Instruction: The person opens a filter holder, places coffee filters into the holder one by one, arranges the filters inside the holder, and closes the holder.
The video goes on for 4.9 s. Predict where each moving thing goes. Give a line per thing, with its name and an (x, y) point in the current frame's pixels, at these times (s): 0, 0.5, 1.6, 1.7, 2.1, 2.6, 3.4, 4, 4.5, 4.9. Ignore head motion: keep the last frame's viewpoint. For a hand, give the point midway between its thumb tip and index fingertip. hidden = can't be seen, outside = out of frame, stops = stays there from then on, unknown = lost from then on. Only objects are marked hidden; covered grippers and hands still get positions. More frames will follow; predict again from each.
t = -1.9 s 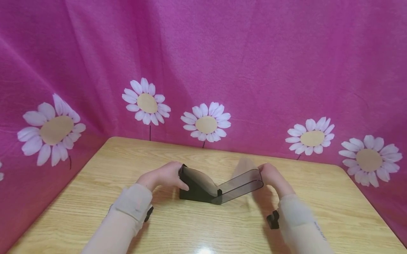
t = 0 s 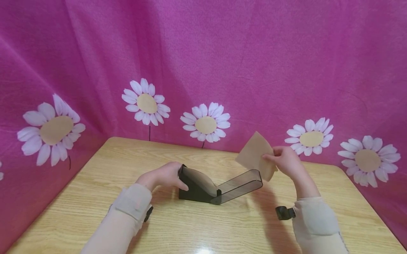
brown paper coffee filter: (256, 155) (253, 149) (218, 156) (216, 158) (208, 164) (205, 169) (202, 175) (200, 178) stops
right hand: (264, 156) (261, 149) (230, 156) (227, 158) (220, 163) (217, 168) (210, 173) (207, 176) (205, 178) (204, 179)

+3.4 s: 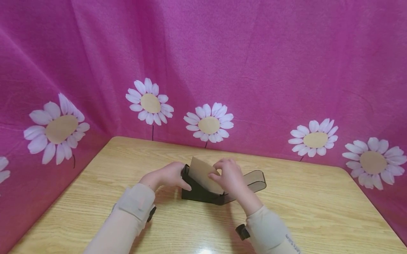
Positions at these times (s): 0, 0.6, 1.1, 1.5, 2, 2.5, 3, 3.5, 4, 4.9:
dark plastic filter holder with hinged lid: (203, 190) (203, 190) (202, 190) (202, 190) (202, 190) (203, 188) (204, 189) (209, 188) (210, 187) (216, 186)
left hand: (193, 183) (192, 182) (193, 182) (193, 183) (193, 183) (193, 183) (194, 184) (200, 183) (200, 178) (204, 176)
right hand: (213, 173) (210, 176) (208, 178) (207, 179) (208, 182) (230, 174) (249, 177) (241, 169) (235, 172) (233, 176)

